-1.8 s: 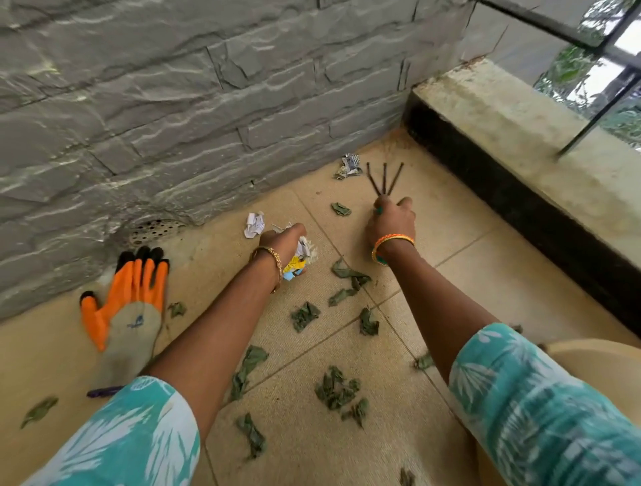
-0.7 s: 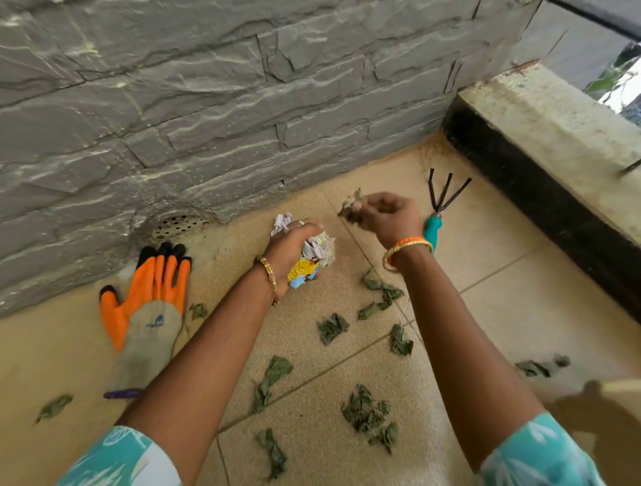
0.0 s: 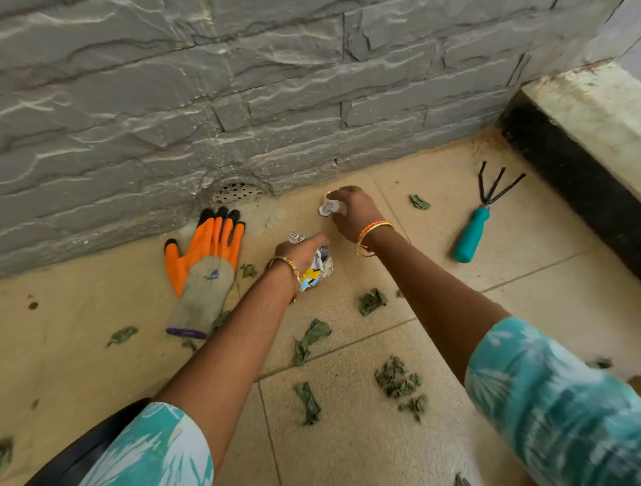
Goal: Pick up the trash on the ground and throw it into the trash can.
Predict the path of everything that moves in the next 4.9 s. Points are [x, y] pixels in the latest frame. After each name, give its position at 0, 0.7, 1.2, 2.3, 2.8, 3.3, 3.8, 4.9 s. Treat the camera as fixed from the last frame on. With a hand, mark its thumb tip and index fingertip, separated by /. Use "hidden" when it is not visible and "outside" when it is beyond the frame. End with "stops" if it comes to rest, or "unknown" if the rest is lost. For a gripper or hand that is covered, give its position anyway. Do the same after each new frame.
bunch of crumpled colorful wrappers: [314, 267] [286, 277] [236, 309] [116, 330] outside hidden hidden hidden
black-and-white printed wrapper: [296, 238] [256, 249] [189, 294] hidden hidden hidden hidden hidden
crumpled white paper scrap: [330, 206] [308, 216] hidden hidden hidden hidden hidden hidden
left hand: [322, 236]/[313, 250] [182, 262]/[223, 254] [170, 270]/[202, 265] [58, 330]/[53, 308] outside unknown
right hand: [336, 215]/[328, 197] [315, 219]/[311, 220] [243, 290]/[248, 292] [177, 308]/[152, 322] unknown

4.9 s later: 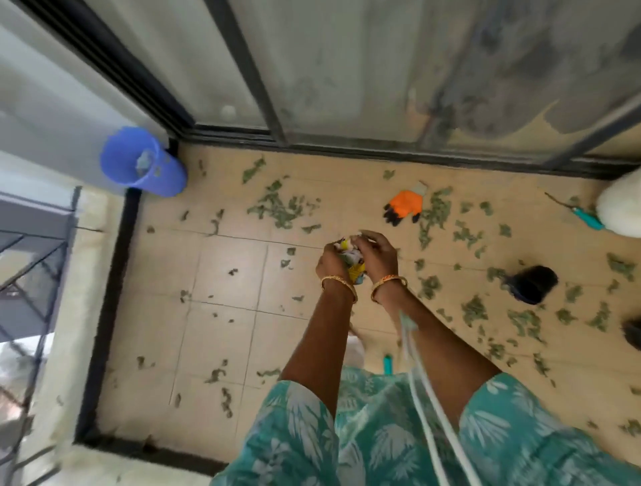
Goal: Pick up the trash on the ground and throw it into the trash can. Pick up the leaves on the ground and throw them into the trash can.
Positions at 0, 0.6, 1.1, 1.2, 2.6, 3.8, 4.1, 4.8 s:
bunch of crumpled colorful wrappers: [352, 259] [229, 208] [160, 162] [152, 162] [149, 169] stops
left hand: [339, 249]/[348, 251] [183, 180]/[209, 189] [98, 132]/[106, 129] [98, 133]/[106, 127] [129, 207]/[131, 204] [148, 214]/[152, 215] [161, 210]/[161, 217] [175, 214]/[178, 214]
right hand: [355, 241]/[357, 237] [199, 176]/[205, 176] [129, 132]/[133, 135] [126, 134]/[129, 137] [152, 194]/[149, 192] [163, 222]/[158, 219] [161, 218]/[159, 215] [188, 218]/[184, 214]

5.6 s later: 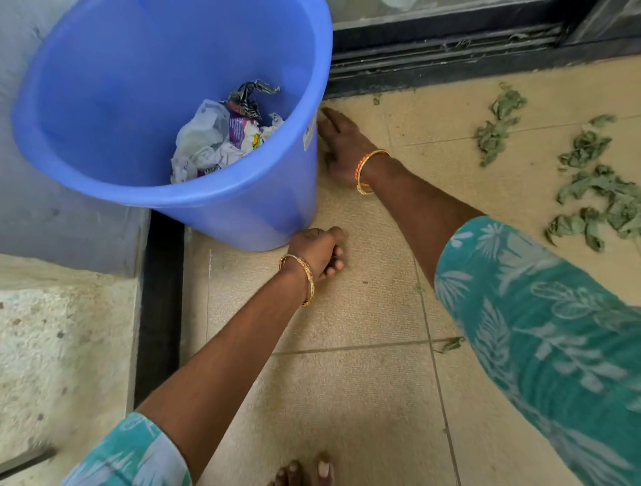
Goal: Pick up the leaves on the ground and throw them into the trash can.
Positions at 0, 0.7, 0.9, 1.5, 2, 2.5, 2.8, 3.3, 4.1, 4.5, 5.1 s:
handful of green leaves: hidden hidden [349, 238] [361, 296] [383, 293] [392, 289] [384, 299] [433, 319] [608, 325] [626, 340] outside
small curled green leaf: [357, 168] [370, 190] [377, 196] hidden hidden hidden hidden hidden hidden hidden hidden
curved green leaf sprig: [464, 322] [464, 322] [464, 322] [464, 322] [464, 322] [464, 322] [459, 331] [509, 327] hidden hidden hidden
left hand: [344, 233]/[338, 243] [360, 226]/[370, 231] [353, 216]/[367, 221] [382, 253]/[364, 267] [399, 266]/[399, 285] [408, 285]/[391, 294] [399, 294]/[398, 298] [456, 306]/[473, 316] [640, 325]/outside outside outside
right hand: [330, 157]/[319, 118] [388, 197]/[371, 192] [392, 196]/[375, 189] [437, 272]/[436, 245] [435, 278]/[438, 256] [439, 326]/[445, 281] [452, 354]/[443, 326] [497, 314]/[516, 297] [570, 469]/[576, 435] outside outside

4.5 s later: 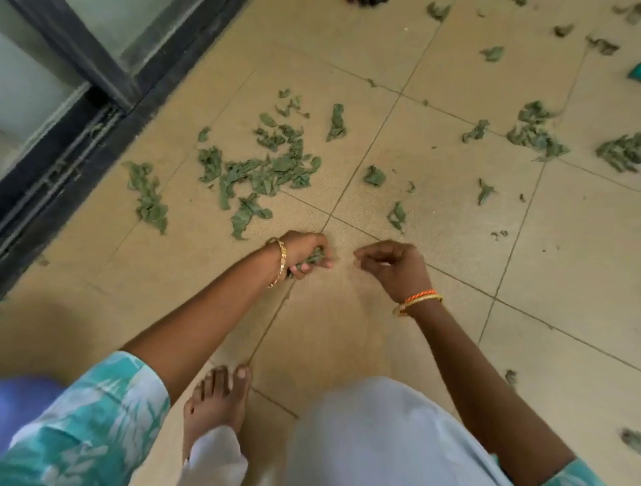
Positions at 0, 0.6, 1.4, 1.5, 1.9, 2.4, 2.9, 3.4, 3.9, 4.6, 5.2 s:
handful of green leaves: [312, 259] [353, 203] [357, 234] [356, 239] [321, 215] [299, 203] [303, 210] [296, 206] [269, 187] [260, 198] [236, 217]
small green leaf clump: [398, 215] [399, 212] [379, 227] [370, 226] hidden hidden hidden hidden hidden hidden hidden
round green leaf clump: [374, 176] [374, 176] [374, 176] [374, 176] [374, 176] [368, 185] [313, 193] hidden hidden hidden hidden
oblong green leaf clump: [337, 122] [337, 122] [337, 122] [337, 122] [337, 122] [337, 122] [337, 122] [337, 122] [309, 144] [266, 179] hidden
left hand: [330, 246]/[333, 253] [360, 195]/[362, 200] [372, 204]/[369, 232] [370, 210]/[368, 237] [330, 198]/[323, 209] [309, 188]/[309, 195] [310, 186]/[316, 198] [310, 188]/[300, 198] [281, 166]/[276, 177] [264, 161]/[278, 196] [248, 195]/[244, 202]
right hand: [358, 257]/[353, 251] [399, 221]/[406, 200] [381, 227]/[408, 209] [370, 226]/[407, 206] [378, 195]/[376, 175] [373, 187]/[364, 184] [308, 195]/[312, 186] [374, 181]/[393, 165] [328, 126]/[343, 102] [278, 188]/[273, 175] [241, 206]/[245, 178]

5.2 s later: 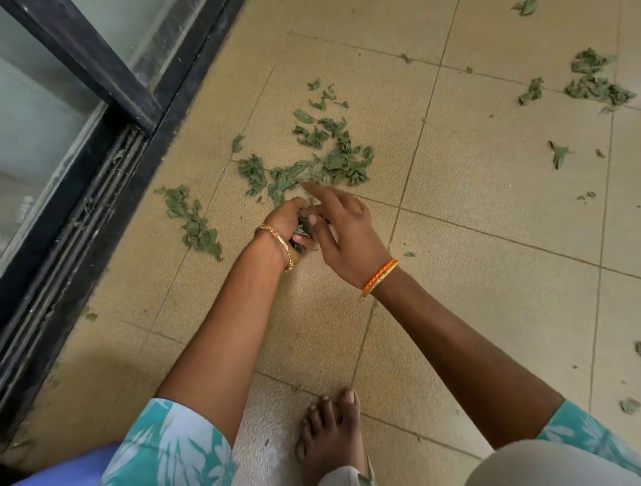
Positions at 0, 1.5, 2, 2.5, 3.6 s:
handful of green leaves: [301, 230] [285, 269] [267, 265] [246, 261] [221, 267]
loose green leaf cluster: [283, 179] [283, 179] [283, 179] [279, 206] hidden
left hand: [308, 204]/[312, 213] [288, 231]/[306, 251] unknown
right hand: [317, 217]/[314, 184] [293, 254]/[283, 242] [271, 211]/[275, 177] [297, 212]/[281, 214] [267, 186]/[246, 173]

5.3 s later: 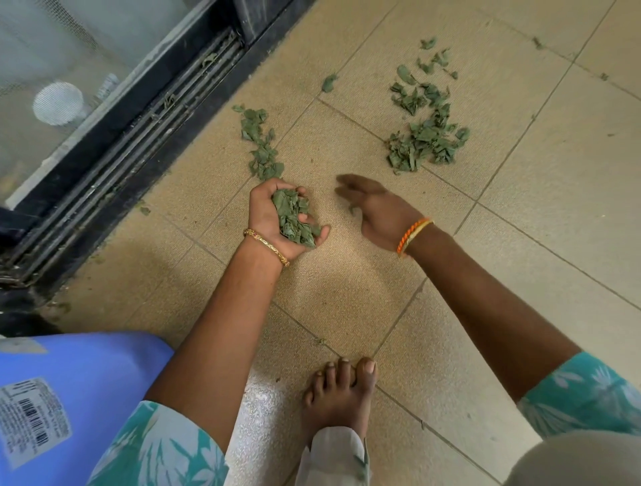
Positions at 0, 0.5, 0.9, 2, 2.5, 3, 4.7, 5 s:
handful of green leaves: [293, 216] [298, 215] [298, 227] hidden hidden [266, 237] hidden [291, 200]
long green leaf cluster: [259, 143] [259, 143] [259, 143] [259, 143] [270, 170] [280, 180] hidden hidden
left hand: [296, 187]/[302, 194] [298, 189]/[310, 195] [301, 202]/[313, 205] unknown
right hand: [369, 211]/[339, 186] [354, 242]/[376, 200] [358, 249]/[346, 241] [253, 133]/[247, 99] [274, 148]/[256, 142] [288, 161]/[281, 152] [314, 198]/[310, 195] [346, 107]/[339, 92]

